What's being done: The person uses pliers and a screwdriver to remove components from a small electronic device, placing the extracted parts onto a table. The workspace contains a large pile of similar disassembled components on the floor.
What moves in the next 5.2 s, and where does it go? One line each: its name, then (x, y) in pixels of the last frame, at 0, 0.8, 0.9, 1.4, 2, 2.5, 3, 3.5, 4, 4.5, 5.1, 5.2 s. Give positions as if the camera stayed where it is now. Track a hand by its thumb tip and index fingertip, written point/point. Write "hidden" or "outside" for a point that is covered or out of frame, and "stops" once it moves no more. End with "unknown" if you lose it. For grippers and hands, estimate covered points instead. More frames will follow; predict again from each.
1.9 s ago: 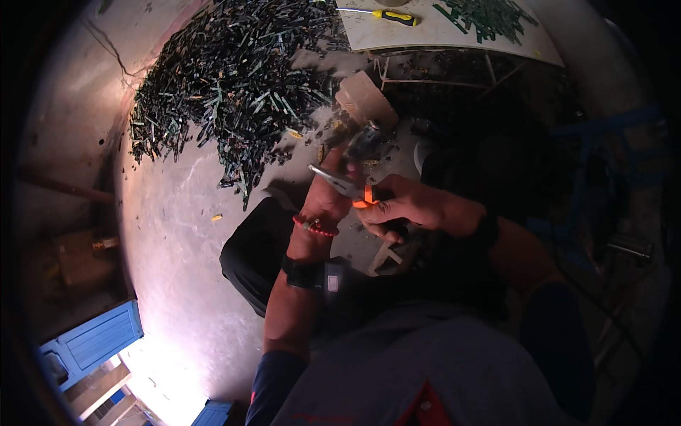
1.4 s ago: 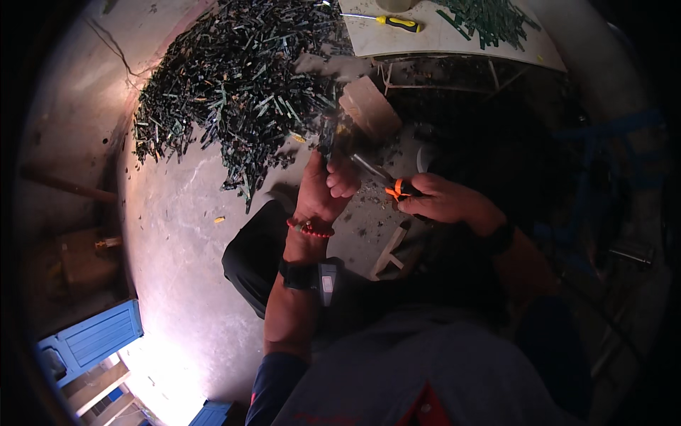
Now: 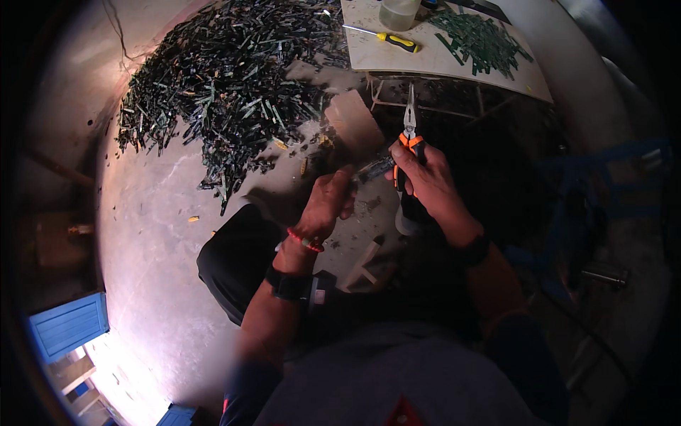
orange-handled needle-nose pliers: (410, 138) (411, 141) (409, 140) (401, 138) (400, 137) (395, 138) (396, 138) (385, 148) (376, 199) (373, 195) stops
small dark circuit board strip: (371, 170) (377, 163) (374, 158) (369, 157) (368, 159) (370, 162) (365, 158) (348, 164) (332, 165) (337, 166) stops
left hand: (347, 168)/(355, 185) (354, 166)/(364, 197) (352, 164)/(363, 195) (351, 163)/(364, 194) (352, 164)/(368, 194) (354, 168)/(374, 195) (342, 162)/(358, 191) (334, 158)/(350, 184) (316, 157)/(334, 188) (325, 158)/(337, 187) (329, 158)/(330, 189) (330, 158)/(330, 189)
right hand: (396, 147)/(394, 154) (409, 137)/(390, 146) (401, 142)/(391, 146) (383, 146)/(382, 148) (380, 147)/(381, 149) (378, 149)/(380, 150) (382, 149)/(379, 151) (374, 167)/(371, 164) (400, 228)/(371, 213) (387, 215)/(362, 213) (390, 208)/(372, 216) (391, 207)/(373, 215)

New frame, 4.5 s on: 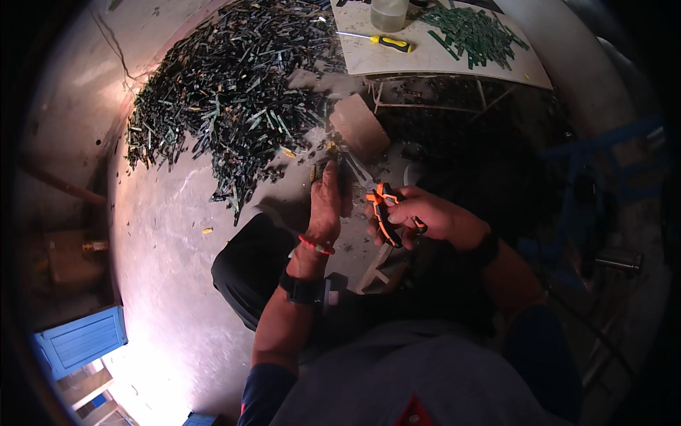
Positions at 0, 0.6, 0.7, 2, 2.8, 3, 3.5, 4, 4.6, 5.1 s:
orange-handled needle-nose pliers: (378, 196) (381, 192) (381, 192) (377, 192) (377, 193) (378, 191) (379, 198) (379, 206) (378, 220) (381, 216)
small dark circuit board strip: (343, 170) (344, 170) (343, 169) (337, 168) (338, 167) (339, 166) (339, 170) (338, 186) (341, 193) (346, 189)
left hand: (330, 164)/(344, 191) (334, 164)/(337, 193) (335, 163)/(338, 193) (329, 163)/(334, 190) (326, 161)/(339, 192) (328, 161)/(341, 192) (327, 171)/(337, 180) (334, 180)/(341, 202) (325, 185)/(342, 212) (336, 189)/(343, 207)
right hand: (393, 215)/(369, 214) (395, 208)/(379, 217) (396, 206)/(380, 216) (384, 196)/(375, 214) (376, 204)/(374, 216) (380, 207)/(384, 203) (382, 215)/(383, 210) (383, 223)/(382, 218) (380, 237)/(383, 228) (384, 229)/(388, 217)

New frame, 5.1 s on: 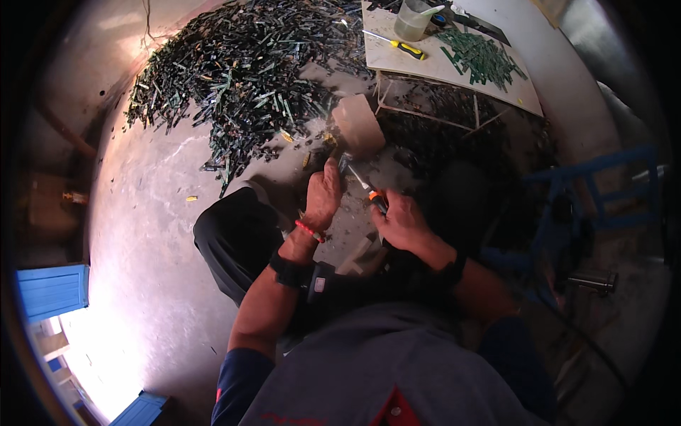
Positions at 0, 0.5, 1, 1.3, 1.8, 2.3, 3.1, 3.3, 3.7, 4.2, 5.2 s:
orange-handled needle-nose pliers: (373, 195) (385, 194) (384, 191) (377, 198) (383, 194) (379, 200) (400, 197) (410, 196) (391, 203) (362, 221) (353, 229)
small dark circuit board strip: (344, 166) (349, 173) (349, 170) (346, 171) (349, 172) (347, 174) (345, 181) (342, 182) (364, 181) (363, 174) (338, 175)
left hand: (336, 162)/(337, 184) (344, 170)/(345, 189) (342, 169)/(348, 185) (344, 173)/(347, 186) (342, 169)/(348, 189) (339, 169)/(350, 190) (333, 156)/(347, 189) (332, 155)/(347, 188) (349, 164)/(353, 194) (337, 158)/(350, 174) (331, 152)/(340, 171)
right hand: (374, 207)/(379, 198) (388, 211)/(394, 210) (386, 204)/(388, 194) (377, 214)/(377, 213) (382, 208)/(385, 206) (376, 216)/(378, 214) (405, 211)/(406, 192) (413, 207)/(416, 187) (399, 214)/(402, 200) (359, 238)/(360, 241) (356, 235)/(352, 252)

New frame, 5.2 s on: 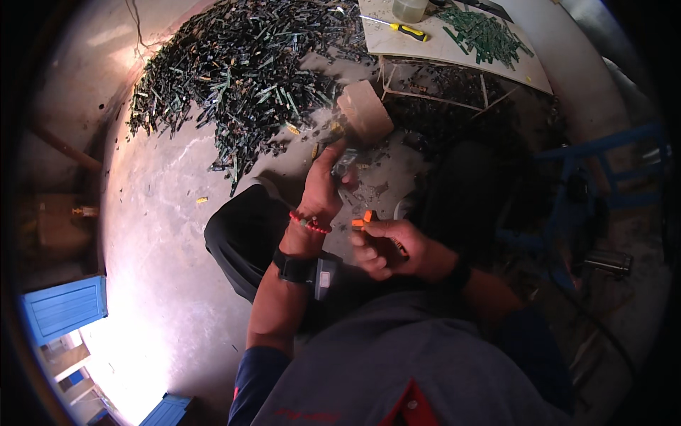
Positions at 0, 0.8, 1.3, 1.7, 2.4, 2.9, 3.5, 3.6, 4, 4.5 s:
orange-handled needle-nose pliers: (363, 218) (394, 202) (409, 177) (408, 175) (404, 188) (406, 184) (385, 210) (393, 205) (412, 185) (381, 210)
small dark circuit board strip: (345, 163) (354, 191) (365, 168) (368, 154) (371, 154) (362, 154) (352, 166) (357, 164) (376, 147) (368, 152)
left hand: (337, 140)/(347, 159) (336, 142)/(359, 168) (346, 149)/(358, 177) (353, 149)/(354, 185) (343, 145)/(351, 177) (338, 147)/(346, 174) (350, 150)/(348, 176) (345, 150)/(356, 163) (343, 143)/(362, 170) (342, 142)/(357, 171)
right hand: (367, 225)/(363, 242) (393, 217)/(405, 212) (411, 190)/(419, 179) (409, 192)/(419, 187) (398, 202)/(402, 213) (401, 200)/(412, 195) (397, 218)/(385, 236) (397, 218)/(390, 229) (414, 198)/(421, 181) (380, 222)/(383, 231)

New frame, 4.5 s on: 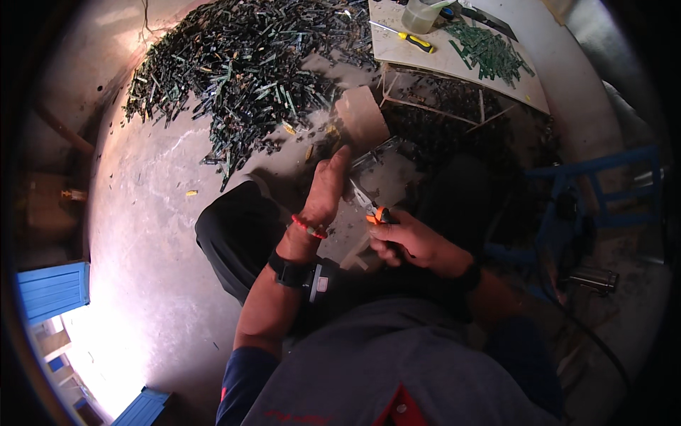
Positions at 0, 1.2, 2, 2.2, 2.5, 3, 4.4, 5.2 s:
orange-handled needle-nose pliers: (376, 215) (414, 179) (411, 179) (417, 169) (419, 131) (414, 136) (405, 139) (393, 206)
small dark circuit board strip: (367, 158) (367, 163) (358, 161) (363, 163) (379, 177) (375, 175) (378, 157) (371, 157)
left hand: (342, 145)/(354, 175) (364, 162)/(366, 190) (347, 146)/(358, 176) (351, 149)/(363, 180) (372, 164)/(378, 194) (366, 156)/(385, 176) (366, 152)/(372, 184) (362, 152)/(362, 184)
right hand: (375, 228)/(376, 237) (417, 193)/(427, 183) (407, 194)/(399, 195) (413, 181)/(404, 179) (408, 144)/(401, 141) (397, 149)/(396, 147) (396, 152)/(389, 148) (399, 222)/(380, 221)

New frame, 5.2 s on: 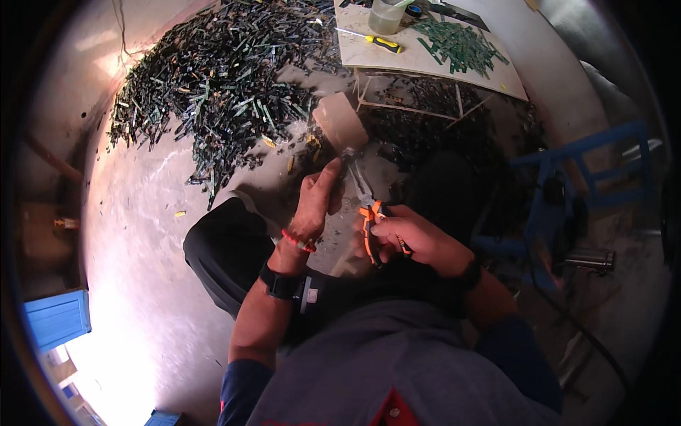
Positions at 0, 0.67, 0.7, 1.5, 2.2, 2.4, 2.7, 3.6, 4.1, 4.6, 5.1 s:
orange-handled needle-nose pliers: (370, 210) (358, 197) (358, 197) (360, 197) (363, 203) (390, 187) (375, 197) (354, 195) (364, 195) (370, 195) (378, 191)
small dark circuit board strip: (345, 163) (341, 158) (342, 158) (343, 157) (342, 157) (322, 151) (331, 153) (339, 163) (339, 161) (338, 164) (330, 164)
left hand: (335, 159)/(339, 191) (337, 162)/(336, 190) (338, 162)/(337, 190) (340, 164)/(338, 193) (339, 165)/(336, 194) (319, 156)/(323, 189) (321, 159)/(329, 191) (327, 160)/(335, 194) (327, 158)/(334, 193) (324, 158)/(333, 186) (317, 159)/(328, 186)
right hand: (377, 225)/(359, 226) (365, 207)/(343, 215) (365, 207)/(343, 215) (362, 209)/(343, 217) (363, 217)/(363, 211) (389, 202)/(391, 193) (380, 216)/(367, 214) (357, 207)/(339, 216) (366, 210)/(355, 215) (370, 211)/(365, 213) (379, 206)/(365, 206)

